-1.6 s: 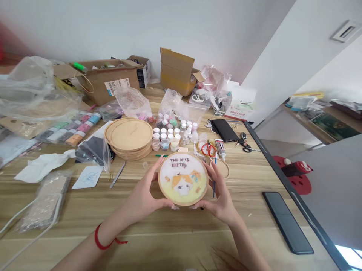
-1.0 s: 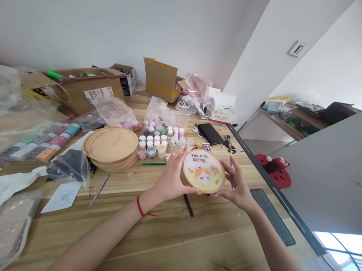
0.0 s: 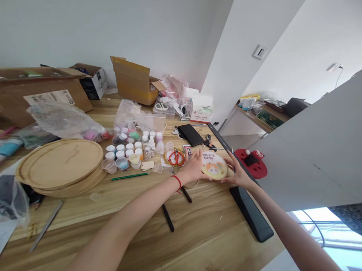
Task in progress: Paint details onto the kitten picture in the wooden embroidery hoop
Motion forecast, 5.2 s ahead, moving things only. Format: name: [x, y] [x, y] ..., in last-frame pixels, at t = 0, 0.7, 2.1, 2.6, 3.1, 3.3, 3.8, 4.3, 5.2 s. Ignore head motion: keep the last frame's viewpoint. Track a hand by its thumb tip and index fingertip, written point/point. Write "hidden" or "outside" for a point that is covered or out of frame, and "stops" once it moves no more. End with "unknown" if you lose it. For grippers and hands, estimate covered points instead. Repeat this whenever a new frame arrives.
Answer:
round wooden kitten picture: [213, 165] [213, 168] [206, 172] stops
blue paintbrush: hidden [232, 156] [180, 182] [186, 172] [149, 190] [150, 182] [145, 189] [146, 186] [144, 175]
left hand: [212, 182]/[204, 150] [212, 184]/[204, 151] [104, 219]/[112, 206] [105, 215]/[112, 204] [119, 223]/[127, 197] [131, 219]/[128, 186] [138, 198]/[140, 195] [139, 190]/[143, 188] [142, 194]/[146, 198]
right hand: [221, 181]/[228, 152] [221, 184]/[226, 154] [172, 204]/[167, 189] [177, 192]/[176, 196] [147, 212]/[136, 199] [144, 208]/[129, 195] [143, 215]/[126, 211] [142, 220]/[130, 217] [147, 208]/[135, 208]

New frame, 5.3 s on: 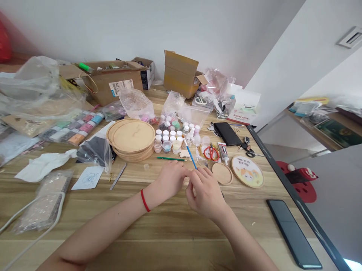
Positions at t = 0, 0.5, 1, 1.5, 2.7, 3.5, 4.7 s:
blue paintbrush: [191, 157] [194, 155] [221, 146] [207, 155] [160, 181] [172, 172] [175, 179]
left hand: [181, 174]/[184, 178] [183, 177]/[186, 178] [186, 180]/[188, 173] [171, 182]/[167, 191] [167, 183]/[174, 186] [162, 184]/[170, 179] [111, 180]/[115, 163]
right hand: [191, 184]/[183, 180] [192, 179]/[184, 174] [211, 170]/[208, 159] [203, 180]/[193, 165] [161, 218]/[149, 210] [178, 194]/[178, 208] [172, 202]/[170, 211]

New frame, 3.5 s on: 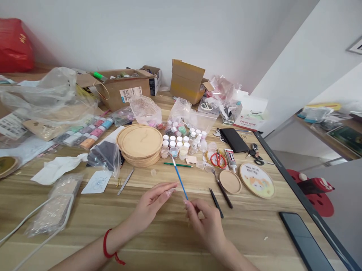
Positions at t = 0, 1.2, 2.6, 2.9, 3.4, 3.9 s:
blue paintbrush: [180, 179] [183, 186] [173, 186] [174, 185] [175, 185] [174, 188]
white tissue: [58, 168] [58, 168] [164, 167] [165, 163] [169, 165] [166, 169]
left hand: [171, 192]/[178, 186] [121, 185]/[125, 169] [155, 159]/[151, 157] [146, 158]/[151, 152] [150, 174]/[159, 156] [167, 172]/[165, 159]
right hand: [186, 203]/[187, 217] [181, 211]/[177, 220] [174, 214]/[167, 219] [175, 212]/[168, 221] [177, 209]/[170, 219] [175, 213]/[169, 221]

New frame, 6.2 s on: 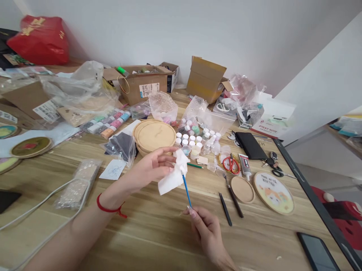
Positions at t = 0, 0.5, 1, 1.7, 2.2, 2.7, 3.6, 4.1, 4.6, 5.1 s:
blue paintbrush: [186, 188] [185, 198] [184, 196] [184, 196] [185, 197] [189, 193] [188, 188] [188, 188] [188, 188] [188, 193]
white tissue: [176, 170] [181, 173] [181, 173] [180, 172] [180, 173] [174, 159] [183, 161] [184, 161] [181, 165] [181, 169]
left hand: [175, 170]/[178, 151] [177, 173]/[176, 148] [182, 173]/[173, 149] [180, 172]/[169, 147] [179, 172]/[170, 147] [172, 159]/[162, 138] [176, 169]/[175, 147] [177, 168]/[176, 146] [180, 168]/[177, 148] [179, 171]/[174, 148]
right hand: [191, 211]/[181, 217] [187, 213]/[179, 223] [189, 216]/[194, 234] [189, 215]/[187, 230] [191, 215]/[183, 219] [195, 215]/[187, 218] [191, 214]/[182, 215] [191, 211]/[181, 219] [191, 213]/[184, 221] [193, 214]/[185, 221]

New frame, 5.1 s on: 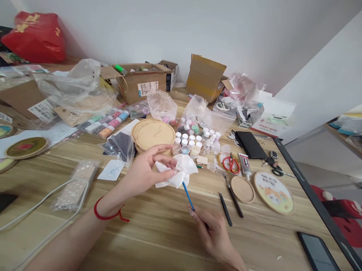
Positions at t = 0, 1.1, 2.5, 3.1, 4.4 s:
blue paintbrush: [187, 193] [201, 167] [193, 161] [188, 165] [129, 134]
white tissue: [180, 170] [195, 184] [178, 176] [87, 138] [87, 138]
left hand: [179, 172]/[174, 148] [190, 176]/[188, 165] [172, 171]/[175, 159] [130, 146]/[128, 144] [149, 146]/[145, 163]
right hand: [193, 215]/[185, 222] [201, 194]/[199, 182] [201, 186]/[197, 175] [195, 189]/[191, 185] [239, 193]/[210, 203]

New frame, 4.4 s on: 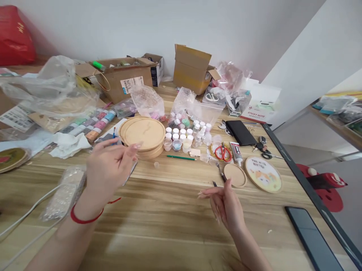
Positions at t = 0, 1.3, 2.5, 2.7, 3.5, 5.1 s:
blue paintbrush: [114, 134] [113, 143] stops
blank round wooden plate: [143, 132] [145, 130] [137, 112] [135, 109] [198, 195] [184, 205]
left hand: [134, 145]/[134, 162] [160, 140]/[149, 121] unknown
right hand: [229, 180]/[204, 193] [199, 189]/[202, 204] [210, 192]/[214, 193] [211, 192]/[216, 194] [216, 179]/[209, 172] unknown

